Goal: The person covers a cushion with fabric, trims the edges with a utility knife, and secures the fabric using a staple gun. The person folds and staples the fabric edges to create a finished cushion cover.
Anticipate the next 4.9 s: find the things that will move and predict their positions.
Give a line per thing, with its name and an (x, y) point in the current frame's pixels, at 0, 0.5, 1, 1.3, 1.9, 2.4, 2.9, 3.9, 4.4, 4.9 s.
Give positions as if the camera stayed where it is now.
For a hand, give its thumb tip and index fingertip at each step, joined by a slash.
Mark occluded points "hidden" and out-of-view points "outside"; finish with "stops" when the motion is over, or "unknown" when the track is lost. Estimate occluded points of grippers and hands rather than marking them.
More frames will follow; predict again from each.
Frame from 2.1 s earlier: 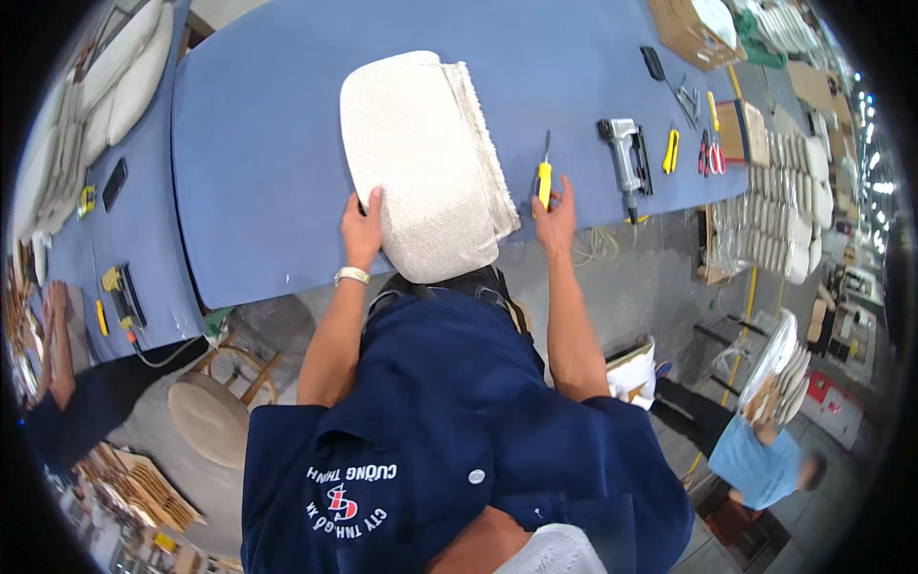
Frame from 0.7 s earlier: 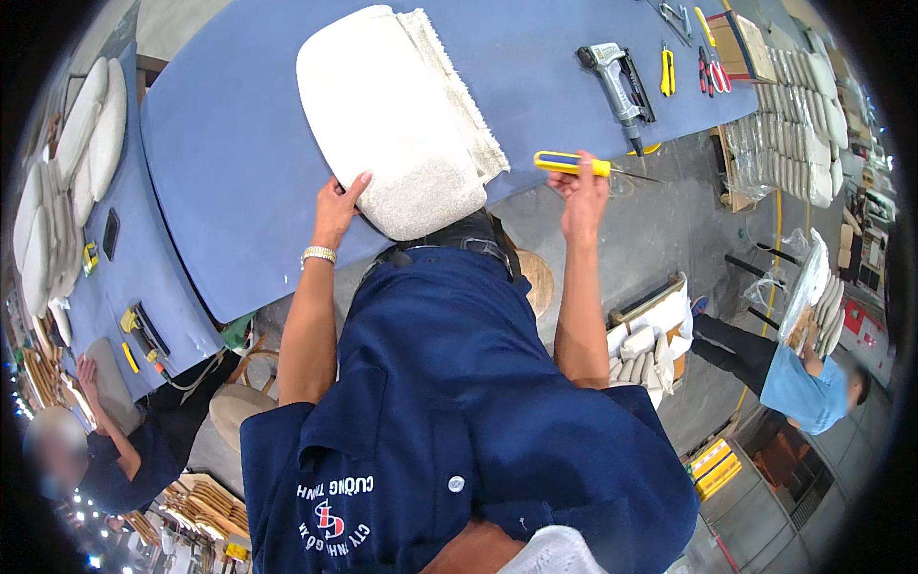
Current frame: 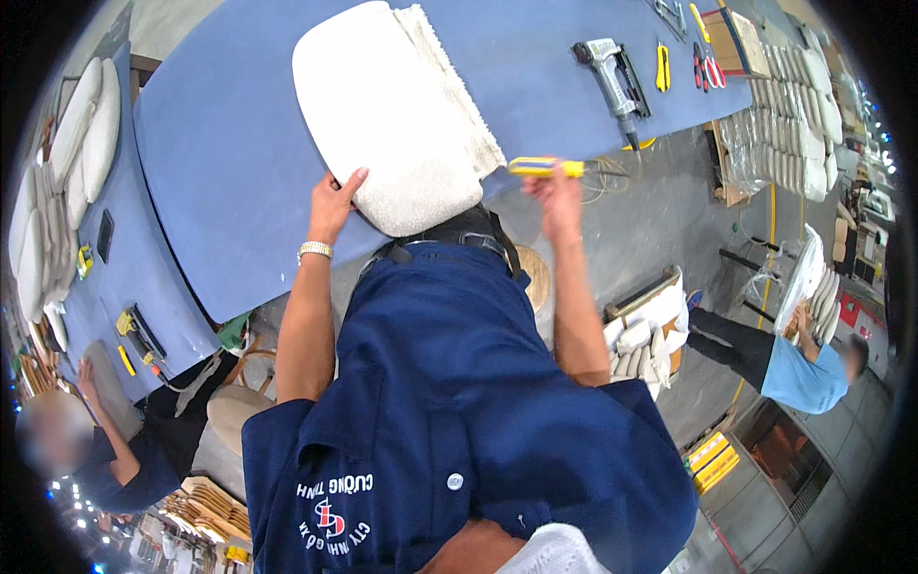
yellow-handled screwdriver: (562, 169) (620, 170) (618, 168) (544, 177) (528, 102) (523, 72) stops
left hand: (366, 171)/(357, 175) (364, 167)/(357, 170) (362, 167)/(356, 171) (364, 166)/(360, 169) (366, 167)/(359, 171) (367, 187)/(341, 193) (443, 201)/(449, 208) (451, 203)/(450, 200) (467, 184)/(458, 186) (466, 168)/(464, 167)
right hand: (558, 163)/(543, 163) (618, 161)/(603, 155) (611, 163)/(594, 156) (533, 168)/(525, 167) (530, 120)/(545, 113) (576, 115)/(581, 97) (592, 88)/(607, 71) stops

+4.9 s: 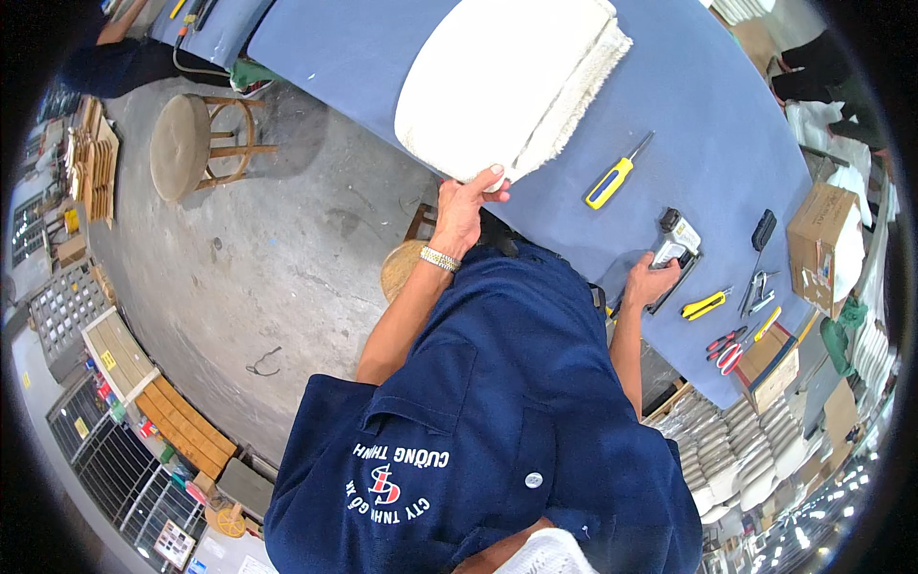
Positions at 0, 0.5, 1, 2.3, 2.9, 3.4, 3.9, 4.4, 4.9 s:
white fabric-covered cushion: (502, 83) (501, 67) (505, 66) (511, 69) (511, 68) (511, 66) (512, 66) (513, 60) (496, 74)
silver pneumatic staple gun: (673, 251) (674, 248) (673, 249) (524, 171) (520, 170) (517, 170) (517, 169) (675, 234) (668, 256)
left hand: (498, 168)/(499, 168) (471, 138)/(476, 139) (487, 146)/(489, 150) (497, 148)/(499, 156) (500, 150)/(504, 154) (502, 149)/(504, 157) (497, 144)/(499, 150) (468, 126)/(500, 142) (444, 145)/(467, 162)
right hand: (649, 253)/(674, 259) (647, 252)/(671, 259) (644, 251)/(670, 258) (534, 192)/(543, 177) (539, 201)/(543, 180) (543, 201)/(540, 177) (534, 191)/(536, 164) (659, 242)/(684, 232) (591, 183)/(618, 163)

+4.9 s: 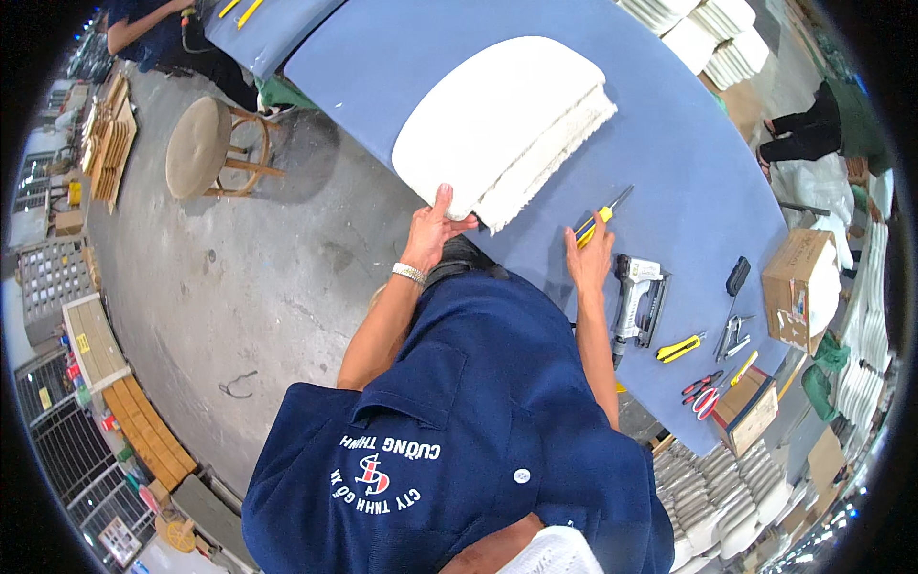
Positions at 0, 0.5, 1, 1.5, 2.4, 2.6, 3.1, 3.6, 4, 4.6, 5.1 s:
white fabric-covered cushion: (498, 126) (497, 138) (499, 133) (503, 94) (469, 92) (447, 122) (527, 123) (550, 153) (543, 153) (565, 158) (578, 153)
yellow-handled screwdriver: (600, 218) (553, 236) (607, 191) (630, 198) stops
yellow utility knife: (680, 346) (680, 346) (680, 346) (680, 346) (680, 346) (680, 346) (680, 346) (673, 343) (698, 283) (642, 95) (634, 80)
left hand: (446, 185)/(464, 205) (460, 213)/(463, 223) (442, 199)/(464, 215) (456, 202)/(477, 221) outside/(358, 7) (346, 151)/(309, 105) (464, 226)/(447, 199) (536, 267)/(530, 226) (544, 59)/(530, 31) (574, 60)/(567, 67) (584, 63)/(575, 70)
right hand: (575, 233)/(601, 215) (557, 264)/(561, 239) (596, 201)/(618, 185) (511, 108)/(520, 100) (579, 155)/(582, 147) (572, 156)/(556, 149) (656, 119)/(664, 111) (671, 335)/(683, 346) (702, 272)/(697, 273) (612, 90)/(617, 108) (603, 83)/(615, 99)

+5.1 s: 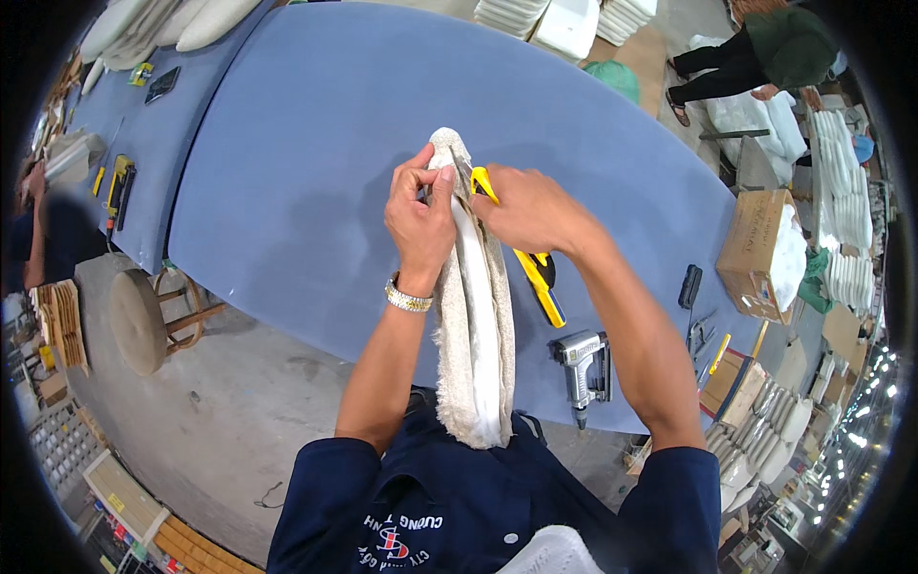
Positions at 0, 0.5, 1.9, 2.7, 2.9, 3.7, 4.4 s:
white fabric-covered cushion: (472, 294) (469, 297) (463, 303) (459, 297) (467, 295) (478, 309) (480, 320)
yellow utility knife: (509, 220) (519, 234) (530, 428) (521, 448) (528, 448) (535, 449) (531, 467)
left hand: (447, 169)/(441, 178) (448, 167)/(438, 177) (419, 109)/(434, 113) (512, 361)/(462, 350) (509, 356)/(485, 353) (523, 351)/(511, 369) (500, 320)/(492, 350)
right hand: (476, 199)/(498, 203) (479, 219)/(506, 214) (507, 410)/(521, 397) (496, 429)/(506, 406) (501, 428)/(508, 407) (513, 428)/(523, 417) (507, 452)/(518, 438)

